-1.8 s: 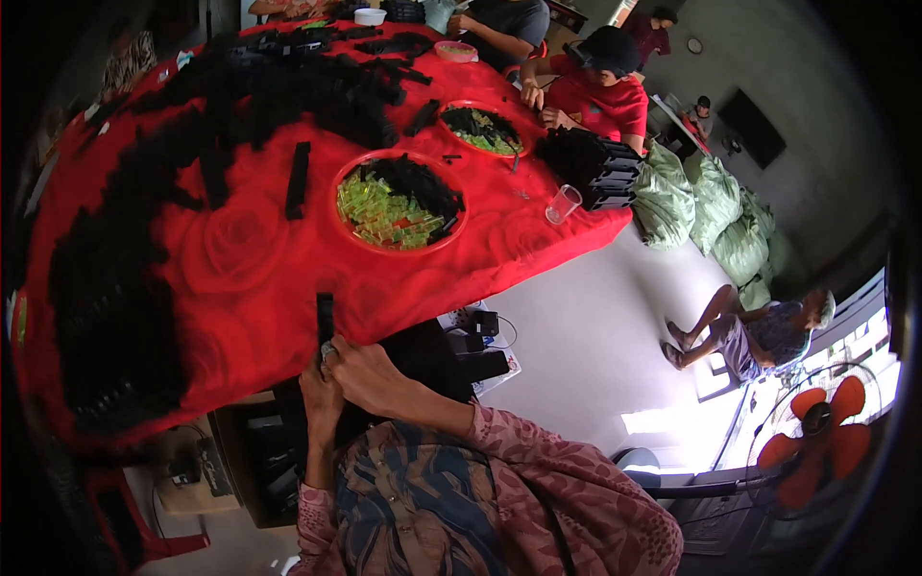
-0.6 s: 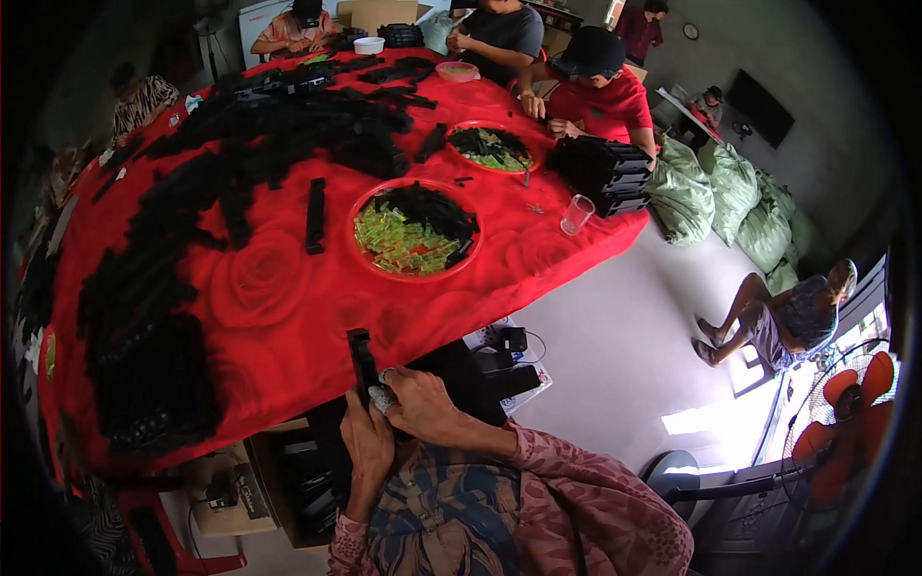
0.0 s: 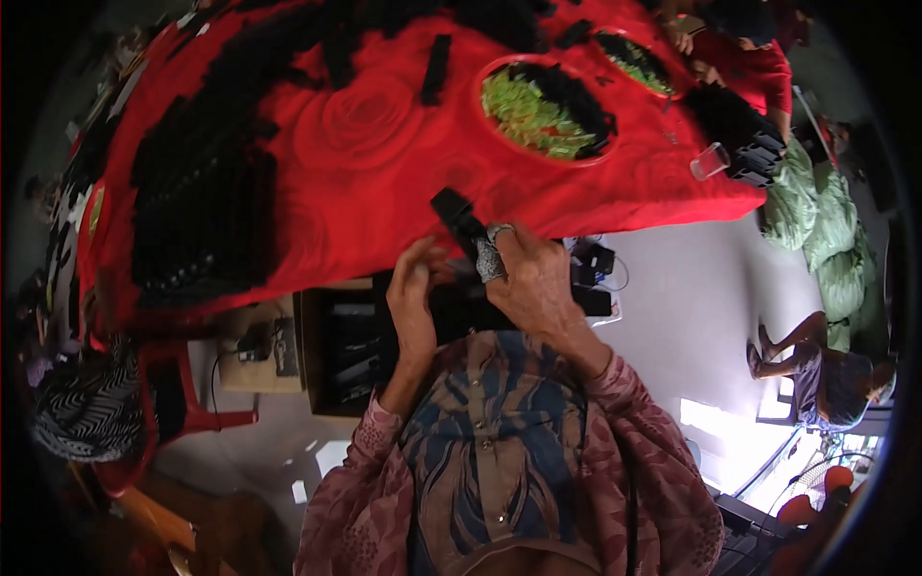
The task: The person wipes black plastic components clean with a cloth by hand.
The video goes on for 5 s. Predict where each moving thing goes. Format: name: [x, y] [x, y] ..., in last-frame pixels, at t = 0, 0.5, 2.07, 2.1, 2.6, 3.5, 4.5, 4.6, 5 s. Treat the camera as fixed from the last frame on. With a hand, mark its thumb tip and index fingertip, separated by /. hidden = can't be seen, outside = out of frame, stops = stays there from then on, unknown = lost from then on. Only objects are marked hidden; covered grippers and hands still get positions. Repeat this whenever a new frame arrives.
long black plastic component: [464, 228] [448, 247] [455, 220] [455, 223] [449, 230] [440, 252] [434, 231] stops
left hand: [425, 268]/[433, 240] [430, 276]/[451, 253] [449, 274]/[444, 263] [451, 274]/[446, 265] [450, 263]/[449, 275] [437, 257]/[460, 256] [423, 266]/[443, 262] stops
right hand: [494, 270]/[502, 254] [475, 307]/[467, 288] [460, 281]/[455, 261] [462, 278]/[457, 258] [480, 264]/[467, 249] [490, 262]/[470, 237] [439, 306]/[446, 282] [435, 304]/[446, 280] [442, 312]/[447, 290]

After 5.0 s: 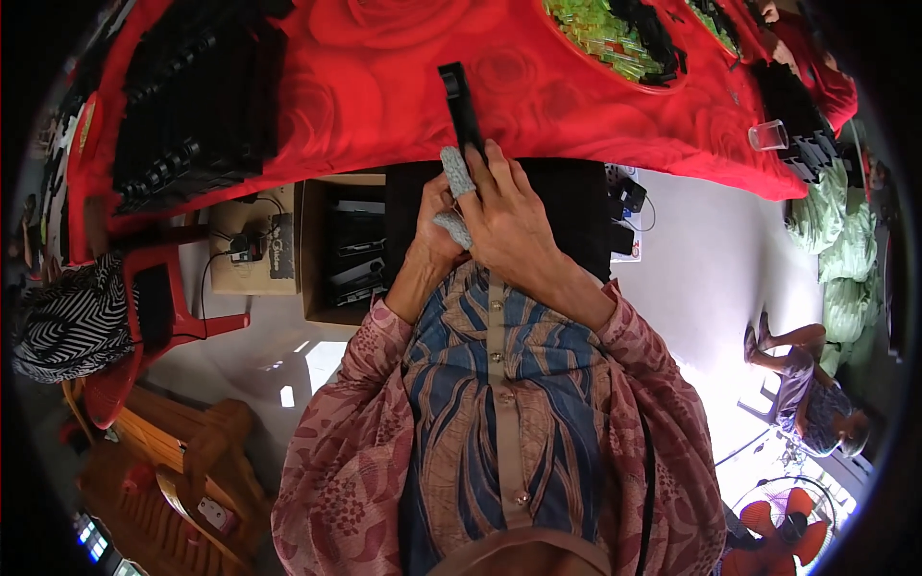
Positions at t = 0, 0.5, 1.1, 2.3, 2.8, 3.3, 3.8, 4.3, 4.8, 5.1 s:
long black plastic component: [465, 127] [470, 122] [502, 159] [479, 150] [418, 175] [490, 211] [490, 215] [482, 203] [448, 161] [447, 162]
left hand: [446, 166]/[470, 163] [453, 154]/[475, 156] [483, 172]/[500, 180] [458, 158]/[491, 160] [454, 198]/[431, 147] [504, 215]/[501, 176] [489, 212]/[503, 178] [500, 212]/[498, 171] [473, 181]/[470, 144] [465, 185]/[466, 145]
right hand: [466, 215]/[475, 191] [472, 213]/[480, 186] [524, 191]/[521, 160] [551, 160]/[557, 140] [544, 198]/[545, 169] [526, 195]/[521, 199] [534, 198]/[524, 200] [522, 192]/[508, 186] [556, 168]/[557, 151] [538, 182]/[553, 139]

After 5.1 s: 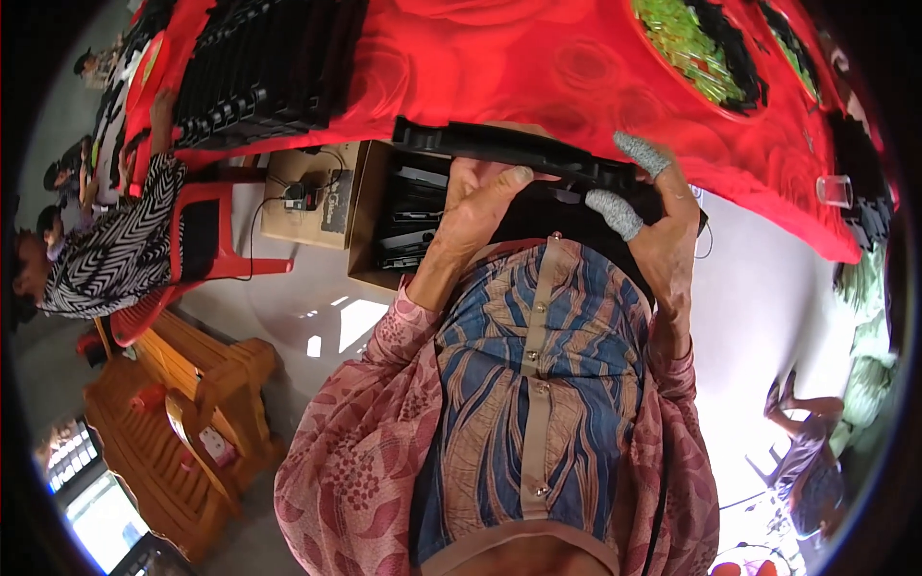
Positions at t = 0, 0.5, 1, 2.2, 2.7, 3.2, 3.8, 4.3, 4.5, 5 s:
long black plastic component: [516, 150] [516, 148] [375, 204] hidden hidden hidden hidden hidden hidden hidden
long black plastic component: outside outside outside outside outside outside outside [564, 107] [580, 141] [573, 128]
left hand: [530, 176]/[537, 136] [557, 191]/[557, 147] [399, 203]/[403, 192] [453, 218]/[457, 222] [456, 196]/[457, 200] outside outside [508, 107]/[545, 112] [535, 149]/[566, 149] [547, 144]/[576, 128]
right hand: [603, 188]/[626, 147] [596, 204]/[609, 172] [599, 192]/[590, 167] [572, 211]/[571, 197] [570, 222]/[559, 204] [568, 232]/[564, 207] [560, 226]/[557, 211] [539, 231]/[542, 215] [545, 226]/[549, 213] [566, 199]/[563, 191]

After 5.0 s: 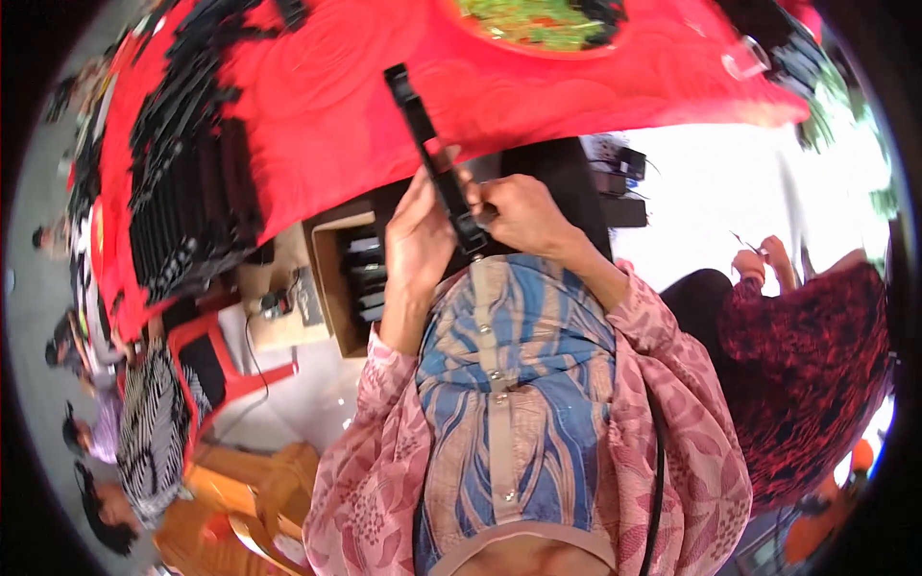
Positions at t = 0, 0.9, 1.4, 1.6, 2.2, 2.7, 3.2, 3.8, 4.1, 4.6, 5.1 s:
long black plastic component: [435, 158] [439, 152] [431, 165] [432, 159] [433, 160] [448, 156] [448, 160] [455, 149] [451, 153] [465, 154] [471, 154]
small green vial: hidden hidden hidden hidden hidden hidden hidden hidden hidden [488, 143] [476, 160]
left hand: [422, 184]/[448, 152] [419, 172]/[446, 163] [412, 173]/[441, 165] [407, 170]/[436, 163] [409, 170]/[437, 165] [424, 167]/[457, 168] [427, 174]/[455, 174] [429, 161]/[456, 157] [428, 164]/[453, 161] [446, 164]/[472, 162] [456, 164]/[474, 164]
right hand: [478, 217]/[473, 210] [539, 120]/[537, 107] [515, 35]/[517, 32] [499, 30]/[502, 29] [488, 31]/[491, 26] [503, 32]/[513, 22] [520, 32]/[505, 19] [501, 23]/[504, 14] [488, 123]/[484, 114] [497, 134]/[497, 117] [489, 156]/[486, 137]

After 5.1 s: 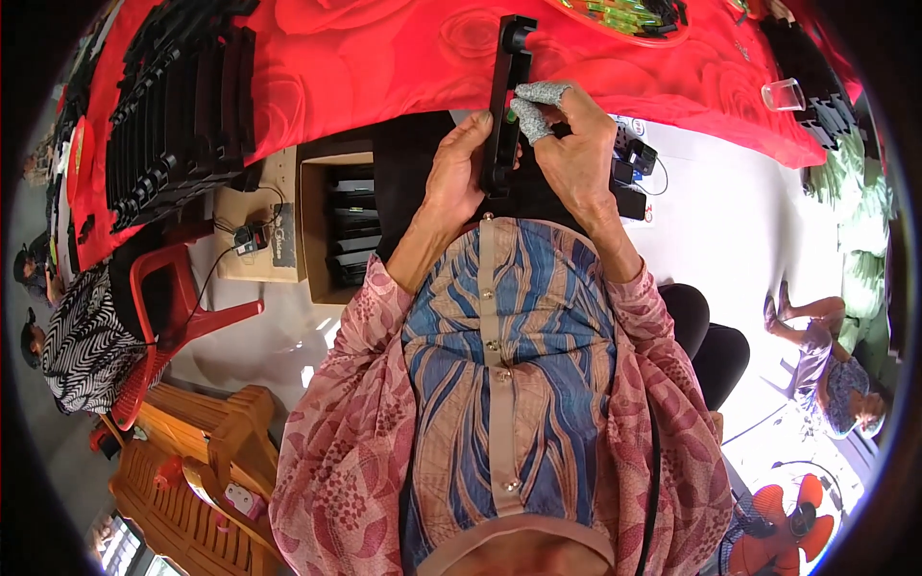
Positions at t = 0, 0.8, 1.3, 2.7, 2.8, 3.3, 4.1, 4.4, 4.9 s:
right hand: [526, 114]/[529, 94] [535, 137]/[528, 108] [514, 151]/[519, 139] [517, 163]/[518, 147] [517, 162]/[517, 148] [520, 159]/[524, 142] [539, 164]/[535, 141] [535, 158]/[529, 134] [529, 170]/[526, 152]

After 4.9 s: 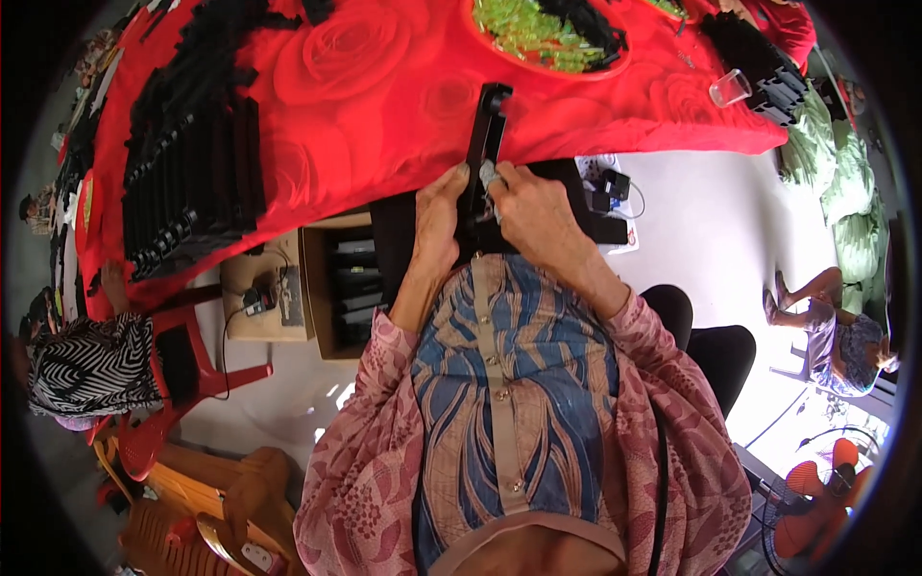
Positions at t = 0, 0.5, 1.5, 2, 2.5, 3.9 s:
long black plastic component: [480, 163] [478, 166] [468, 166] [455, 159] [454, 163] [427, 141]
left hand: [461, 169]/[476, 163] [458, 170]/[477, 168] [449, 172]/[470, 170] [437, 165]/[464, 163] [436, 165]/[466, 164] [482, 170]/[458, 156]
right hand: [507, 212]/[503, 196] [503, 226]/[498, 209] [512, 213]/[506, 191] [629, 86]/[625, 74] [607, 87]/[607, 75] [516, 163]/[513, 145]

